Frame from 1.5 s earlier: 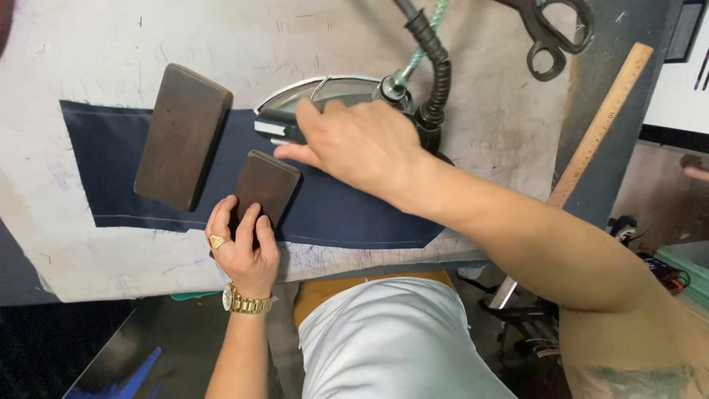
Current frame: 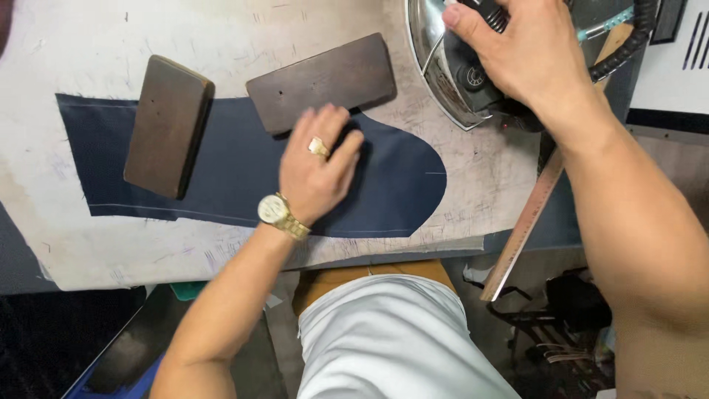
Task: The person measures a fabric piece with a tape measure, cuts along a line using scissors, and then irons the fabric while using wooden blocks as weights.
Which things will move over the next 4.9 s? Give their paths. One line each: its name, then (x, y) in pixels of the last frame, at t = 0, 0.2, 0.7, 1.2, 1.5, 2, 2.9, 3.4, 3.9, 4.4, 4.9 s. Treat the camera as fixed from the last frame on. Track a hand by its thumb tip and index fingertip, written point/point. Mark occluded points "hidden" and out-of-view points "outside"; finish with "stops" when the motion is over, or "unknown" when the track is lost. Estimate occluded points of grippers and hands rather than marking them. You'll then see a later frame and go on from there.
steam iron: (476, 61) (471, 107) (346, 155) (433, 234) (476, 256) (397, 243) (80, 141) outside (69, 123) (55, 205) (182, 280)
dark brown rectangular block: (168, 126) (168, 126) (163, 127) (258, 211) (392, 201) (235, 213) outside (73, 182) (17, 105) (19, 105) (12, 115)
left hand: (354, 145)/(358, 129) (384, 215)/(389, 198) (198, 144)/(153, 117) (283, 219)/(258, 199) (403, 223)/(401, 196) (256, 226)/(243, 204) (6, 183)/outside (127, 198)/(117, 174) (59, 136)/(43, 105) (58, 136)/(46, 101) (72, 151)/(48, 121)
right hand: (456, 12)/outside (467, 109)/(489, 96) (319, 207)/(356, 172) (405, 298)/(436, 261) (457, 315)/(497, 280) (395, 271)/(414, 245) (53, 168)/(104, 148) outside/(13, 85) (15, 122)/(105, 117) outside/(73, 214) (138, 312)/(193, 296)

